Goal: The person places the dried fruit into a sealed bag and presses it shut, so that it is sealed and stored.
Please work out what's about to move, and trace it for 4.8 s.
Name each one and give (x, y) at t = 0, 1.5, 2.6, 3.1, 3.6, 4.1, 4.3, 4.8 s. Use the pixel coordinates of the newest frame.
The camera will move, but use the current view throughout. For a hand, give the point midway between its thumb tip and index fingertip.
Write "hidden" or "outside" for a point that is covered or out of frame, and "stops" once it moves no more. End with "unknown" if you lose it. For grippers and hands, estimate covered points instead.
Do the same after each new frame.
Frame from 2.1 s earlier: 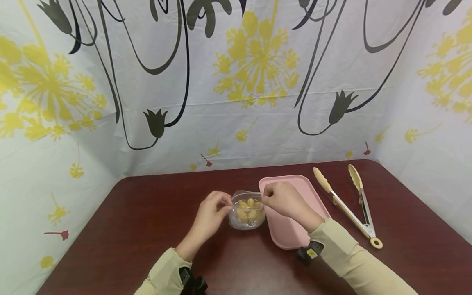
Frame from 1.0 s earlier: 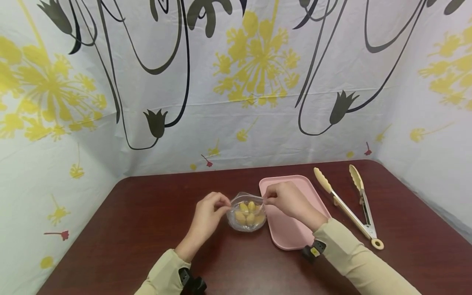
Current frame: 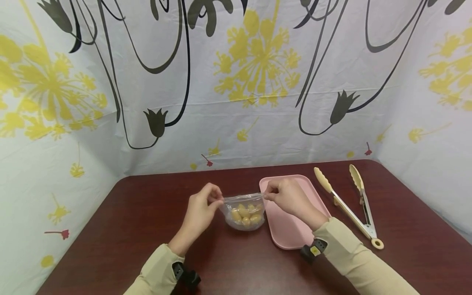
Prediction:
clear zip bag of yellow dried fruit: (245, 211) (247, 204) (250, 198) (249, 194) stops
left hand: (226, 199) (225, 198) (238, 204) stops
right hand: (270, 198) (265, 189) (270, 181) (275, 175) stops

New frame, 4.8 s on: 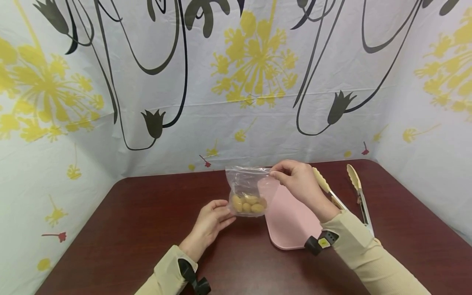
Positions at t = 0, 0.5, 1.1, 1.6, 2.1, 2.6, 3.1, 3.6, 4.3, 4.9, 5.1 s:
clear zip bag of yellow dried fruit: (249, 192) (249, 191) (250, 189) (251, 189) (253, 189) (253, 187) (251, 186) (251, 188) (254, 191) (249, 185) (249, 181)
left hand: (233, 206) (235, 206) (231, 212) (237, 210) (240, 209) (237, 211) (234, 213) (232, 201) (246, 176) (241, 165) (239, 160)
right hand: (275, 173) (275, 172) (277, 168) (278, 167) (281, 166) (280, 164) (278, 163) (273, 166) (273, 167) (276, 166) (277, 176)

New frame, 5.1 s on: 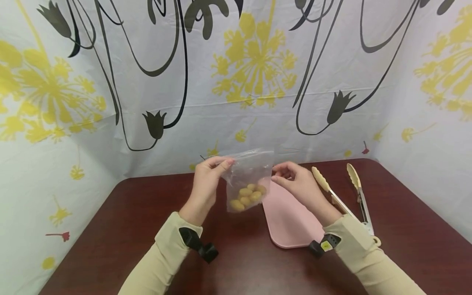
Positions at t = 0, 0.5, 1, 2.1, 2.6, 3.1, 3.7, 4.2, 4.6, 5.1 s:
clear zip bag of yellow dried fruit: (249, 180) (244, 174) (244, 173) (237, 180) (238, 180) (245, 181) (242, 192) (243, 197) stops
left hand: (238, 160) (230, 153) (231, 154) (219, 157) (220, 158) (232, 158) (236, 168) (234, 180) (235, 197) (232, 196)
right hand: (277, 175) (266, 195) (264, 196) (270, 206) (272, 207) (273, 208) (269, 175) (264, 178) stops

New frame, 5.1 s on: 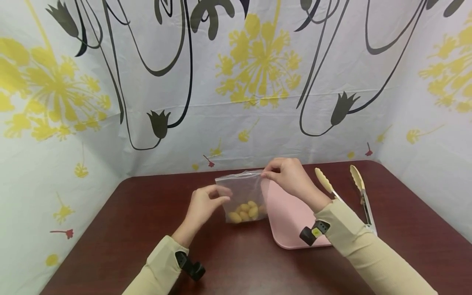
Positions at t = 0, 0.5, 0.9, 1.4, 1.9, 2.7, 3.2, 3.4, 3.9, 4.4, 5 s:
left hand: (235, 196) (229, 183) (230, 182) (229, 180) (234, 180) (239, 179) (243, 180) stops
right hand: (266, 176) (266, 179) (266, 179) (263, 179) (259, 179) (256, 179) (254, 179) (254, 179) (252, 180) (248, 181) (248, 181)

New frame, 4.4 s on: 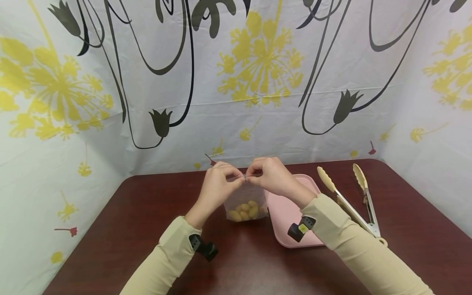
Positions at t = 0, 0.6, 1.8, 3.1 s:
clear zip bag of yellow dried fruit: (246, 197) (245, 199) (246, 205) (244, 213)
left hand: (248, 179) (246, 180) (245, 227) (242, 232)
right hand: (250, 180) (250, 180) (253, 174) (250, 190)

